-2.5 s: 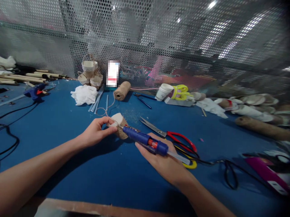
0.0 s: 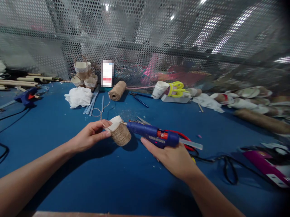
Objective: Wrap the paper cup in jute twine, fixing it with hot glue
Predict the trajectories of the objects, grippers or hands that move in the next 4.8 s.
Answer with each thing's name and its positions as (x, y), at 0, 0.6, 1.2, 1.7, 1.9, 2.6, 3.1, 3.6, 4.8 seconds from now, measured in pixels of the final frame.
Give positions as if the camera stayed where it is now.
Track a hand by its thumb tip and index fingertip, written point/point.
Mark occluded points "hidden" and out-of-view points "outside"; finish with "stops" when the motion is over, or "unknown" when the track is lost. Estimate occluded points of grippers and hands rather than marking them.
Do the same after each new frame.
twine-wrapped paper cup: (120, 131) (119, 131) (118, 131) (119, 132) (120, 132) (118, 131) (118, 131) (120, 132) (121, 143)
blue hot glue gun: (153, 133) (153, 133) (147, 140) (151, 134) (153, 132) (147, 139) (149, 137) (151, 131) (149, 111)
left hand: (113, 132)/(108, 135) (112, 133)/(108, 135) (113, 133)/(110, 134) (113, 133)/(108, 135) (113, 134)/(107, 136) (113, 132)/(110, 134) (113, 133)/(110, 134) (114, 134)/(108, 136) (116, 143)/(114, 144)
right hand: (151, 142)/(139, 140) (149, 142)/(139, 142) (142, 144)/(138, 146) (147, 141)/(139, 141) (149, 139)/(139, 139) (142, 145)/(137, 145) (142, 144)/(138, 144) (151, 140)/(137, 139) (148, 112)/(151, 112)

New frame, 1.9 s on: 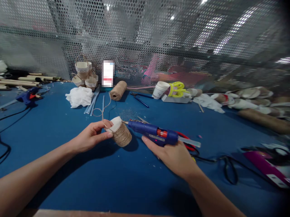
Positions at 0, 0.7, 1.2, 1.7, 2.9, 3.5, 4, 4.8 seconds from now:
twine-wrapped paper cup: (121, 132) (119, 131) (119, 130) (120, 132) (122, 143) (120, 150) (124, 151) (126, 155)
blue hot glue gun: (153, 132) (147, 139) (150, 136) (151, 131) (149, 112) (155, 119) stops
left hand: (114, 133)/(108, 135) (114, 132)/(111, 133) (114, 133)/(110, 134) (114, 134)/(109, 135) (116, 142)/(115, 143) (118, 145)/(116, 145) (121, 147)/(114, 146) (115, 150)/(113, 150)
right hand: (149, 139)/(140, 138) (143, 144)/(138, 145) (143, 143)/(138, 144) (151, 139)/(138, 139) (149, 112)/(151, 112) (115, 127)/(119, 131) (134, 128)/(136, 128) (134, 131)/(137, 134)

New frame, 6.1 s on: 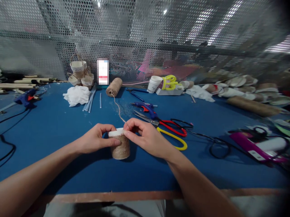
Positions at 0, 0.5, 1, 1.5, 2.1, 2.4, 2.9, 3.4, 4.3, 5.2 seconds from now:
twine-wrapped paper cup: (120, 145) (120, 144) (120, 145) (118, 146) (118, 147) (120, 144) (120, 143) (120, 142) (116, 122) (115, 123)
blue hot glue gun: (149, 109) (149, 109) (149, 109) (149, 109) (149, 109) (149, 109) (147, 108) (146, 107) (145, 122) (144, 125)
left hand: (121, 142)/(116, 142) (120, 140)/(115, 140) (120, 141)/(116, 141) (120, 139)/(114, 140) (119, 139)/(116, 141) (119, 137)/(115, 138) (118, 134)/(114, 135) (116, 134)/(112, 134) (112, 122)/(109, 124) (112, 122)/(109, 124)
right hand: (125, 131)/(127, 133) (126, 131)/(131, 134) (126, 133)/(128, 133) (125, 133)/(130, 134) (123, 136)/(128, 138) (130, 125)/(126, 124) (149, 107)/(150, 107) (146, 108)/(148, 108) (137, 131)/(138, 137) (138, 135)/(134, 135)

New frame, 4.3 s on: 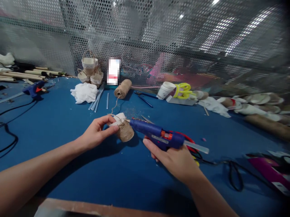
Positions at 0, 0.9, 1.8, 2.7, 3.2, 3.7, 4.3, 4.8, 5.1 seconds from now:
blue hot glue gun: (157, 133) (155, 136) (157, 137) (163, 135) (162, 135) (163, 134) (164, 132) (164, 134) (160, 136)
right hand: (146, 141)/(146, 147) (147, 146)/(141, 144) (149, 147)/(143, 146) (151, 143)/(159, 161) (151, 143)/(149, 152) unknown

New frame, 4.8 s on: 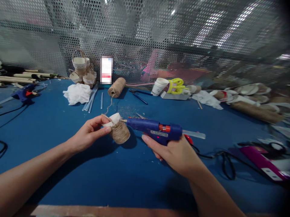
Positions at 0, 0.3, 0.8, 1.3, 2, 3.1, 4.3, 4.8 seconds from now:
twine-wrapped paper cup: (119, 129) (118, 129) (118, 129) (119, 129) (120, 131) (118, 132) (122, 142) (122, 144)
blue hot glue gun: (155, 130) (152, 132) (148, 135) (156, 128) (154, 124) (148, 108) (149, 113) (149, 113)
left hand: (111, 128)/(109, 130) (112, 128)/(109, 130) (112, 128)/(109, 131) (111, 129)/(109, 131) (111, 130)/(110, 132) (114, 133)/(113, 134) (117, 135)/(111, 136) (114, 137)/(109, 137)
right hand: (142, 136)/(158, 150) (141, 139)/(151, 155) (140, 143)/(139, 145) (143, 135)/(159, 149) (143, 131)/(158, 146) (142, 105)/(145, 109) (134, 121)/(133, 121) (132, 122)/(132, 123)

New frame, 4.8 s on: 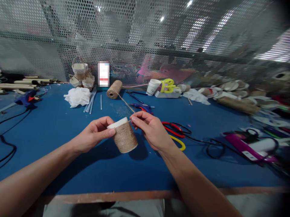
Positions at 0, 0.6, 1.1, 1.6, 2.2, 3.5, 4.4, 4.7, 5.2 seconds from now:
twine-wrapped paper cup: (124, 136) (125, 134) (122, 135) (123, 137) (122, 136) (120, 139) (108, 132) (114, 173) (117, 131)
left hand: (116, 131)/(112, 131) (115, 130)/(112, 131) (122, 136)/(117, 135) (122, 138)/(116, 138) (121, 136)/(115, 136) (120, 130)/(113, 136) (108, 125)/(101, 130) (111, 177)/(102, 170) (114, 125)/(107, 130)
right hand: (131, 117)/(131, 119) (128, 117)/(130, 121) (126, 121)/(126, 122) (125, 121)/(125, 123) (126, 121)/(126, 123) (120, 125)/(122, 126) (113, 93)/(115, 90) (119, 90)/(121, 86) (138, 101)/(140, 99)

